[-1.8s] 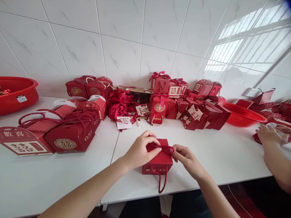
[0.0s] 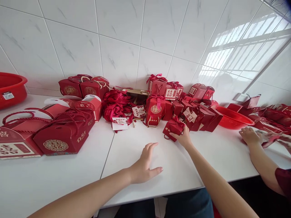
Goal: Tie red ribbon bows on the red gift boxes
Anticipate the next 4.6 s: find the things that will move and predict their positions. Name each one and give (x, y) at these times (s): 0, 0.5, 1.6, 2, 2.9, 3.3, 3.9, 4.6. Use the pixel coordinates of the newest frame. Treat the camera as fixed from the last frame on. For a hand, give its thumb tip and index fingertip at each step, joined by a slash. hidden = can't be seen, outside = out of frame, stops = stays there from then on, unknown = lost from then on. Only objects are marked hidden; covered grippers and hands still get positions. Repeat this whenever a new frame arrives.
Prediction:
red gift box with ribbon bow: (174, 129) (168, 120) stops
white printed card: (120, 124) (120, 124) (122, 122) (129, 119) (153, 133) (148, 141) (147, 138) (148, 136)
left hand: (161, 169)/(159, 145) (153, 172)/(163, 157) (128, 140)/(125, 130) (131, 136)/(127, 123) (151, 158)/(156, 143) (142, 136)/(142, 131) (142, 135)/(143, 133) (124, 117)/(121, 113)
right hand: (170, 133)/(180, 122) (161, 123)/(177, 117) (167, 125)/(171, 125) (154, 129)/(155, 133) (156, 125)/(151, 128) (147, 132)/(146, 136) (147, 131)/(149, 131) (149, 130)/(147, 132)

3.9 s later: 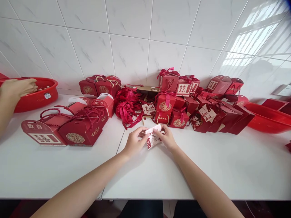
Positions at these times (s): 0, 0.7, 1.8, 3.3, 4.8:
white printed card: (153, 137) (155, 136) (156, 134) (153, 127) (159, 120)
red satin ribbon: hidden hidden (138, 107) (137, 125) (137, 125)
left hand: (149, 134)/(150, 132) (133, 114)/(131, 110) (135, 102)/(130, 101) (155, 112)/(157, 112) (157, 111)/(163, 109)
right hand: (154, 130)/(157, 130) (157, 128)/(155, 130) (158, 127)/(157, 129) (158, 127)/(156, 126) (162, 125)/(165, 124)

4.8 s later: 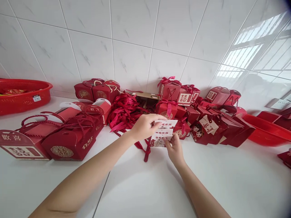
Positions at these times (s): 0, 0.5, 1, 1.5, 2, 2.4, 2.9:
left hand: (161, 122)/(167, 120) (163, 131)/(167, 128) (161, 137)/(159, 128) (161, 138)/(160, 133) (161, 139)/(161, 135) (160, 138)/(159, 133) (161, 138)/(159, 133)

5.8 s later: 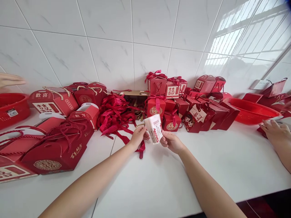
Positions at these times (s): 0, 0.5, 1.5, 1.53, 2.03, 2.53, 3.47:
white printed card: (154, 129) (158, 129) (154, 121) (154, 121) (129, 87) (132, 89) (137, 91)
red satin ribbon: (125, 139) (125, 139) (125, 139) (125, 139) (125, 139) (125, 139) (141, 139)
left hand: (150, 129)/(149, 130) (144, 124)/(147, 130) (160, 136)/(160, 140) (159, 135)/(159, 140) (131, 91)/(133, 92) unknown
right hand: (161, 133)/(164, 142) (167, 128)/(172, 136) (161, 128)/(160, 137) (160, 129)/(159, 138) (147, 138)/(145, 146) (148, 132)/(146, 138) (155, 139)/(153, 141)

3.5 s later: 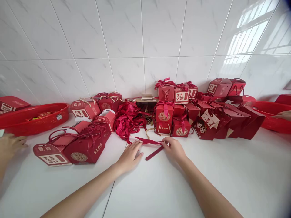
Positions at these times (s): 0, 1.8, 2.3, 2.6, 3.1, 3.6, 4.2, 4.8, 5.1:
red satin ribbon: (149, 142) hidden hidden hidden (183, 146) (165, 153) (164, 156) (157, 157) (155, 153)
red gift box with cord handle: (86, 147) (90, 146) (114, 165) (149, 156) (148, 157) (148, 158) (147, 159) (146, 157) (143, 152)
left hand: (142, 153)/(143, 143) (90, 149)/(76, 142) (109, 166)/(106, 152) (146, 173)/(149, 143) (147, 151)/(150, 146) (149, 146)/(149, 148) (150, 146)/(152, 149) (150, 140)/(151, 141) (146, 127)/(147, 130)

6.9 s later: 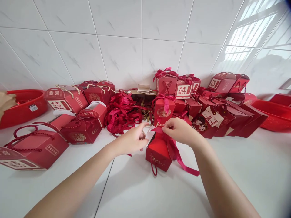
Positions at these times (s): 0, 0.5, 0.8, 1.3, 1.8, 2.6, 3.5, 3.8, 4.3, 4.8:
red satin ribbon: (176, 154) (176, 153) (177, 155) (178, 157) (174, 150) (172, 156) (160, 146) (158, 145) (156, 170) (156, 124)
red gift box with cord handle: (160, 153) (160, 153) (161, 154) (161, 154) (160, 153) (161, 157) (155, 163) (159, 174) (156, 211) (155, 140)
left hand: (149, 141)/(150, 125) (149, 142)/(152, 126) (149, 143)/(151, 126) (150, 131)/(149, 131) (127, 125)/(124, 128) (158, 145)/(153, 143) (128, 138)/(128, 138) (119, 129)/(123, 128) (115, 145)/(120, 146) (126, 117)/(127, 118)
right hand: (165, 130)/(173, 134) (164, 133)/(171, 137) (161, 134)/(168, 137) (156, 133)/(158, 138) (161, 129)/(159, 130) (173, 153)/(176, 160) (192, 150)/(188, 151) (214, 146)/(204, 143) (203, 162)/(192, 158) (183, 127)/(179, 127)

